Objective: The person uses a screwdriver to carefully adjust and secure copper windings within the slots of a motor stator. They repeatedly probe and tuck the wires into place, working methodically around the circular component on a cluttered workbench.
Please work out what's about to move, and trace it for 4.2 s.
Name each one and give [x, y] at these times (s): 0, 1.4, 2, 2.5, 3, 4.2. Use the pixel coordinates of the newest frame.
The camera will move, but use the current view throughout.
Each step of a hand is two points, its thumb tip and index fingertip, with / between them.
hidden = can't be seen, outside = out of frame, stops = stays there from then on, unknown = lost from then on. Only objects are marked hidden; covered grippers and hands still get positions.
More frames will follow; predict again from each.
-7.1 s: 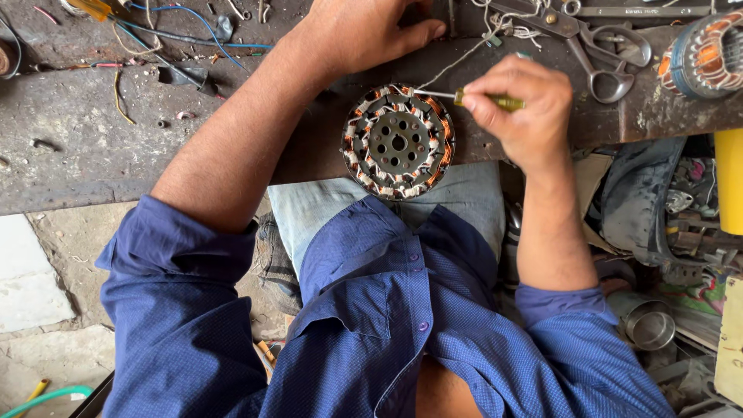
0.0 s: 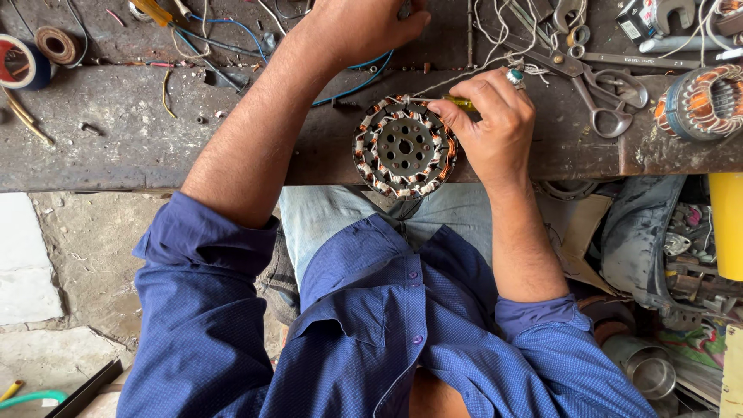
yellow-handled screwdriver: [450, 103] [441, 123] [476, 86] outside outside [442, 75]
white binding string: [464, 73] [430, 56] [433, 98] [450, 42] [443, 40] [412, 72]
flat round stator with copper windings: [404, 146] [404, 146] [404, 146] [402, 137] [396, 138] [402, 123]
left hand: [422, 24]/[414, 12] [443, 37]/[437, 35] [418, 103]/[426, 90] [420, 103]/[423, 89] [414, 89]/[420, 84] [405, 59]/[410, 43]
right hand: [429, 102]/[456, 95] [417, 119]/[425, 104] [442, 86]/[446, 83] outside outside/[489, 1] [419, 98]/[416, 98]

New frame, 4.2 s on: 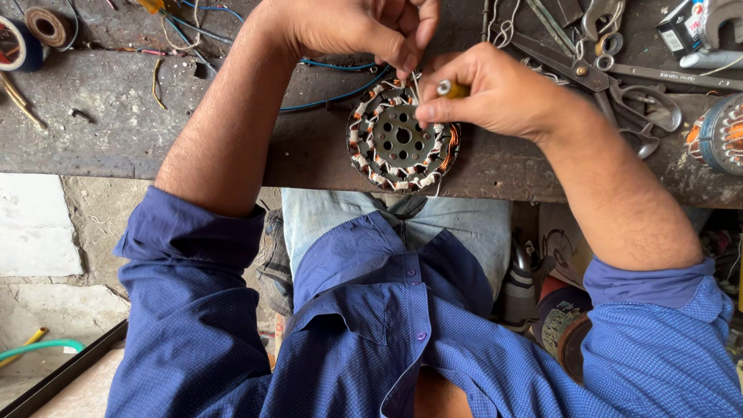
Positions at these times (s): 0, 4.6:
yellow-handled screwdriver: [449, 89] [538, 11]
white binding string: [417, 84] [395, 60]
right hand: [423, 112]/[420, 111] [533, 43]/[533, 16]

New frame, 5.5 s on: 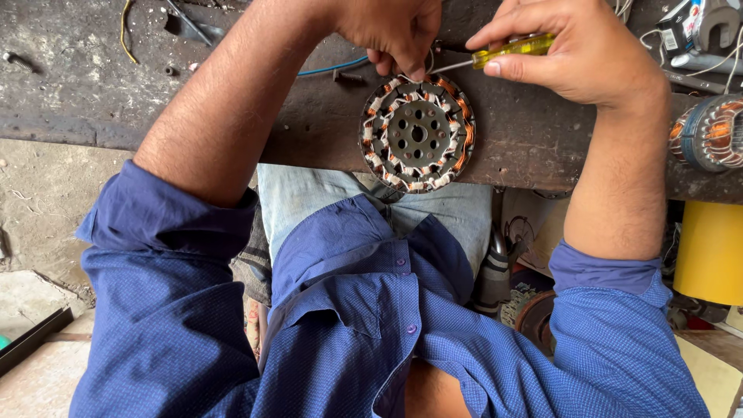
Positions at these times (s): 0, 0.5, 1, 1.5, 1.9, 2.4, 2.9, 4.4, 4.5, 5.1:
yellow-handled screwdriver: [493, 55] [494, 58] [492, 64] [488, 70] [481, 75] [474, 80] [448, 80] [469, 85] [433, 83] [429, 84]
right hand: [488, 71]/[474, 47] [491, 68]/[478, 48] [492, 74]/[477, 58] [484, 86]/[468, 67] [474, 95]/[459, 72] [471, 96]/[455, 74] [457, 89]/[456, 76] [444, 92]/[462, 87] [444, 95]/[463, 87] [438, 94]/[452, 85]

